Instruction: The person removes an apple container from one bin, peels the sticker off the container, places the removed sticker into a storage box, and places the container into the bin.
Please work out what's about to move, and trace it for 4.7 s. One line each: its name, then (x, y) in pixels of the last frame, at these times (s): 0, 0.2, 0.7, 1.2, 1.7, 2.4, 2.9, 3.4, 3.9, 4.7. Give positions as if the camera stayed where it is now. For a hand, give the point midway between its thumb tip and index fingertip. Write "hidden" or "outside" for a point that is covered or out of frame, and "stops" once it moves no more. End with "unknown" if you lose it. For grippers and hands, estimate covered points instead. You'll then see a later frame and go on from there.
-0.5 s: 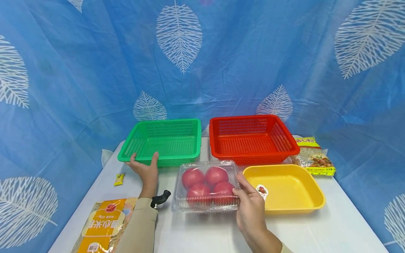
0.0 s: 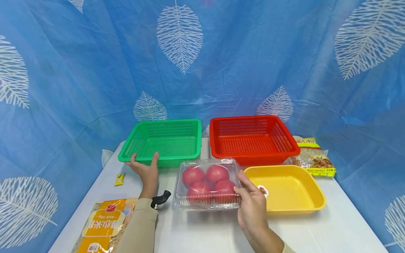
clear plastic container of red apples: (207, 184) (207, 184) (207, 182) (208, 178) (209, 174) (211, 168) (212, 164) (210, 161) (210, 158) (204, 154)
right hand: (239, 180) (239, 180) (239, 178) (240, 174) (241, 169) (245, 162) (246, 158) (245, 155) (244, 150) (237, 147)

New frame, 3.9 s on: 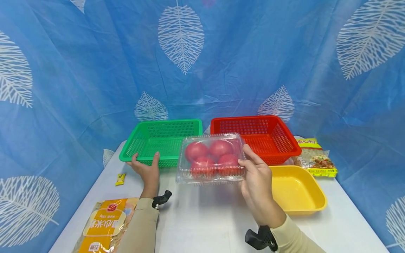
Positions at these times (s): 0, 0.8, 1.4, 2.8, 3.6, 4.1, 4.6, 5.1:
clear plastic container of red apples: (211, 158) (205, 154) (201, 153) (197, 147) (194, 146) (192, 144) (190, 144) (187, 143)
right hand: (245, 151) (239, 147) (233, 145) (228, 139) (223, 136) (221, 135) (219, 134) (213, 133)

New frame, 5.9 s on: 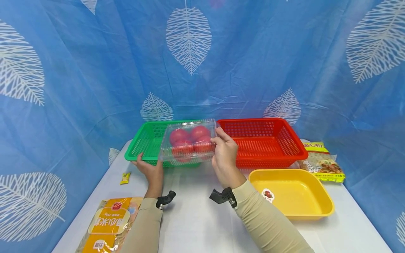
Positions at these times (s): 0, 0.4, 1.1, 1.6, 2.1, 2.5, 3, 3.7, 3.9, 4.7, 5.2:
clear plastic container of red apples: (189, 141) (189, 140) (185, 137) (185, 137) (184, 137) (183, 136) stops
right hand: (216, 132) (214, 131) (211, 129) (210, 128) (209, 127) (209, 126) (208, 125) (207, 124) stops

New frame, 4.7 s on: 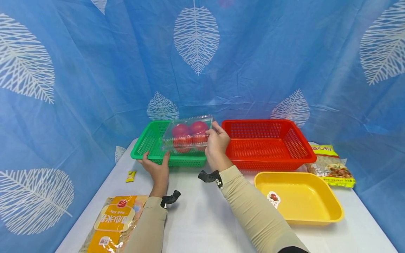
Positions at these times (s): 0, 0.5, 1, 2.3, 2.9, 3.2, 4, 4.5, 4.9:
clear plastic container of red apples: (189, 134) (188, 134) (186, 134) (181, 135) (179, 136) (178, 136) (177, 137) (175, 139) (174, 139)
right hand: (212, 125) (210, 125) (209, 125) (204, 125) (201, 124) (199, 125) (198, 125) (196, 127) (194, 129)

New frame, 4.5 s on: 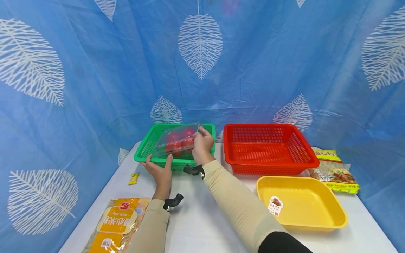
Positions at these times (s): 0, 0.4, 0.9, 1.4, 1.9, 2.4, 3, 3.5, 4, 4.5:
right hand: (199, 130) (197, 132) (197, 132) (196, 134) (200, 138) (201, 141) (199, 141) (197, 148) (200, 153) (205, 158)

